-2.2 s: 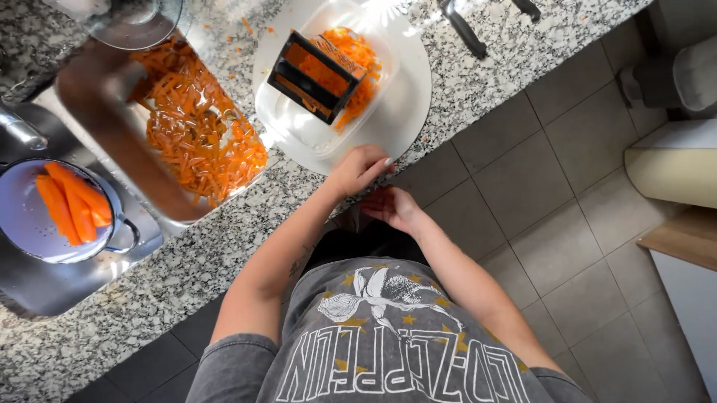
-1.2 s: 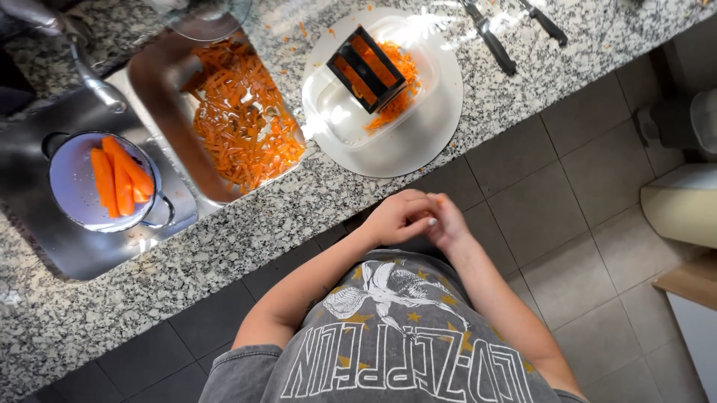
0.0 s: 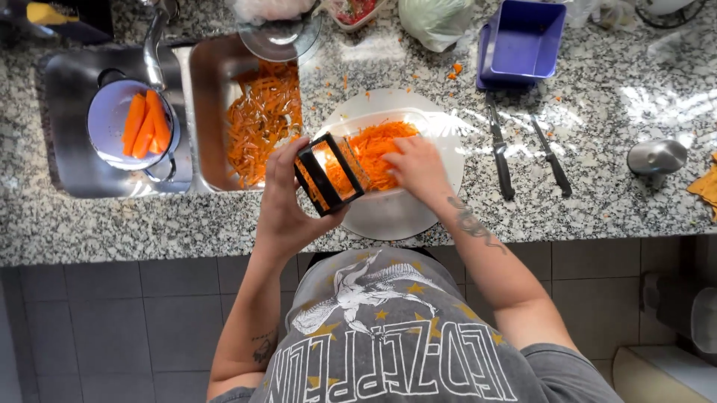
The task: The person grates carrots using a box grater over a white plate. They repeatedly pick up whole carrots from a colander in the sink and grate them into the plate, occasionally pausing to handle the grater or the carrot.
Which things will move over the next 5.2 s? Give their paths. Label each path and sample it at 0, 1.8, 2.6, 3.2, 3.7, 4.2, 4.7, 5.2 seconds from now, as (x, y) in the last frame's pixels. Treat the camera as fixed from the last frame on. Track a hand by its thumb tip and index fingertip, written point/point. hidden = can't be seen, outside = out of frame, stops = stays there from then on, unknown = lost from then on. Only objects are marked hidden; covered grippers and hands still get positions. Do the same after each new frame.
metal box grater with black handle: (333, 172) (352, 154) (366, 154) (353, 161) (346, 161) (345, 164) (342, 163) (349, 166)
peeled carrot: hidden (72, 103) (435, 155) (384, 152) (382, 143) (382, 141) (364, 158) (388, 147)
left hand: (341, 204)/(301, 136) (96, 99)/(95, 101) (388, 190)/(369, 139) (362, 186)/(326, 173) (350, 188)/(311, 174) (346, 189)/(307, 175) (346, 187)/(308, 174) (352, 186)/(314, 172)
right hand: (391, 172)/(385, 159) (411, 166)/(417, 149) (438, 143)/(457, 143) (387, 141)/(398, 151) (385, 135)/(396, 140) (375, 138)/(389, 139) (362, 149)/(377, 149) (378, 138)/(395, 138)

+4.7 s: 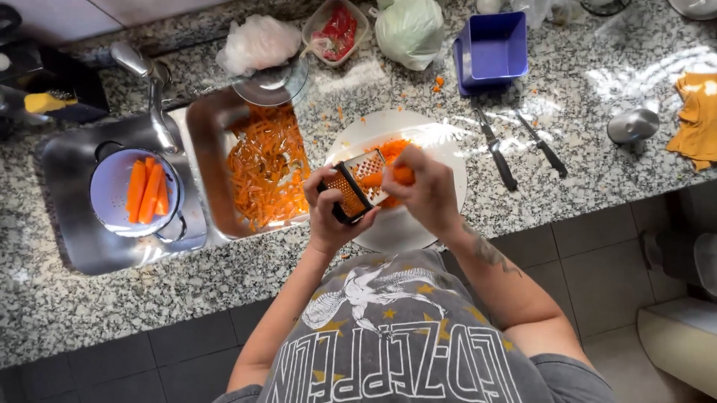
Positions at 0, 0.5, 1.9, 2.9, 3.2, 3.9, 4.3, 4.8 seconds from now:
peeled carrot: (389, 177) (405, 163) (392, 171) (399, 172) (401, 162) (385, 171) (392, 154) (384, 159)
right hand: (385, 169)/(401, 166) (394, 156)/(410, 153) (380, 168)/(400, 160) (386, 168)/(403, 163) (387, 167)/(402, 164) (374, 162)/(386, 152) (378, 159)/(391, 153) (378, 156)/(389, 152)

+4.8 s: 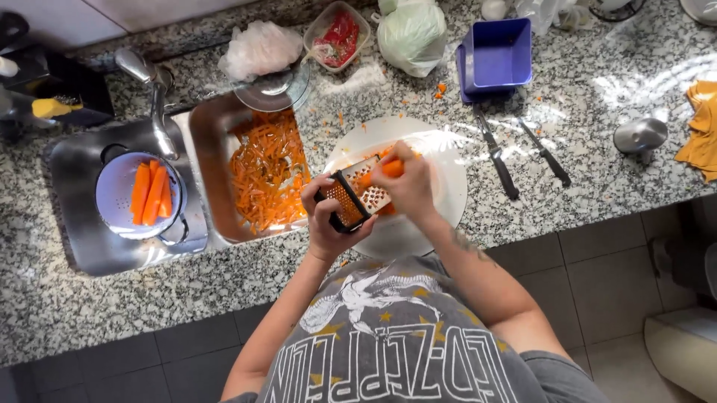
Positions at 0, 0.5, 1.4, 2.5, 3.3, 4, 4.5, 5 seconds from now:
peeled carrot: (381, 174) (389, 164) (381, 171) (394, 175) (385, 190) (388, 182) (393, 175) (374, 183)
right hand: (375, 171)/(386, 166) (374, 168)/(386, 162) (371, 169)/(380, 165) (383, 172)/(390, 172) (374, 179)/(382, 178) (375, 182)/(383, 181) (381, 175)/(389, 178) (371, 172)/(377, 175)

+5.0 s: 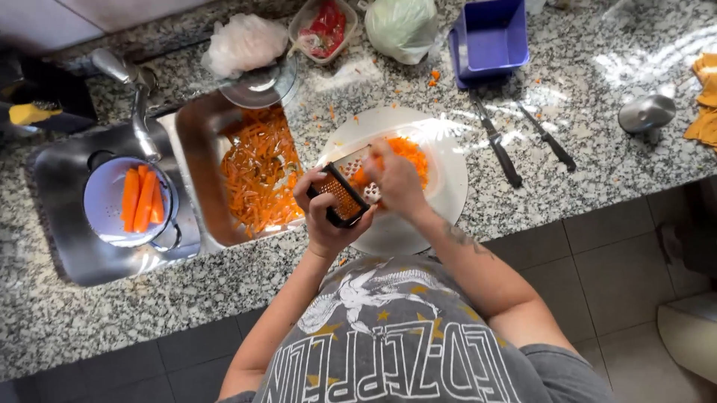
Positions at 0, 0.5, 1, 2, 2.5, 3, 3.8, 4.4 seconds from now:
metal box grater with black handle: (347, 188) (352, 186) (351, 191) (356, 190) (359, 191) (361, 184) (358, 177) (353, 191)
peeled carrot: (367, 171) (381, 155) (367, 166) (369, 164) (382, 161) (384, 153) (376, 162) (365, 181)
left hand: (372, 209)/(331, 209) (376, 207)/(337, 206) (378, 208)/(338, 206) (385, 203)/(347, 199) (383, 206)/(345, 202) (385, 204)/(348, 201) (381, 205)/(345, 202) (381, 207)/(342, 205)
right hand: (363, 160)/(370, 163) (371, 150)/(381, 150) (358, 158)/(369, 156) (360, 157)/(369, 154) (367, 153)/(377, 152) (376, 154)/(385, 152) (371, 154)/(381, 157) (363, 162)/(375, 165)

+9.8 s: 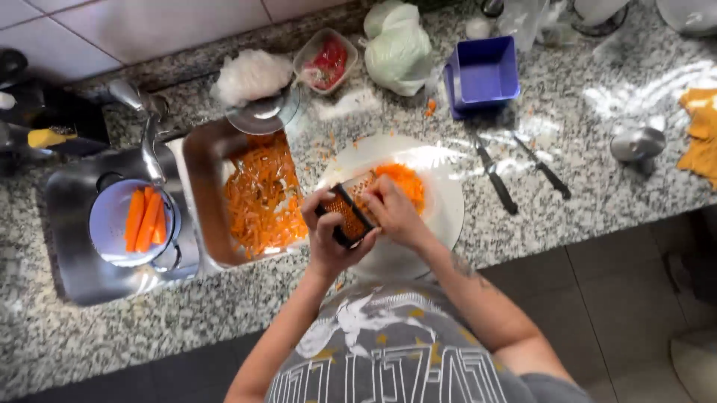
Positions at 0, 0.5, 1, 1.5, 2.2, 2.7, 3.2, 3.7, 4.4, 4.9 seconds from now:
metal box grater with black handle: (352, 209) (352, 191) (355, 199) (353, 197) (352, 199) (352, 202) (350, 197) (348, 201) (353, 203) (349, 194)
peeled carrot: hidden hidden (390, 201) (386, 186) hidden hidden hidden hidden hidden hidden
right hand: (368, 183)/(377, 187) (369, 182)/(379, 188) (392, 202)/(391, 192) (386, 181)/(391, 191) (372, 180)/(386, 194) (368, 174)/(384, 188) (360, 178)/(377, 191) (359, 173)/(374, 191) (368, 172)/(383, 191) (363, 173)/(377, 197)

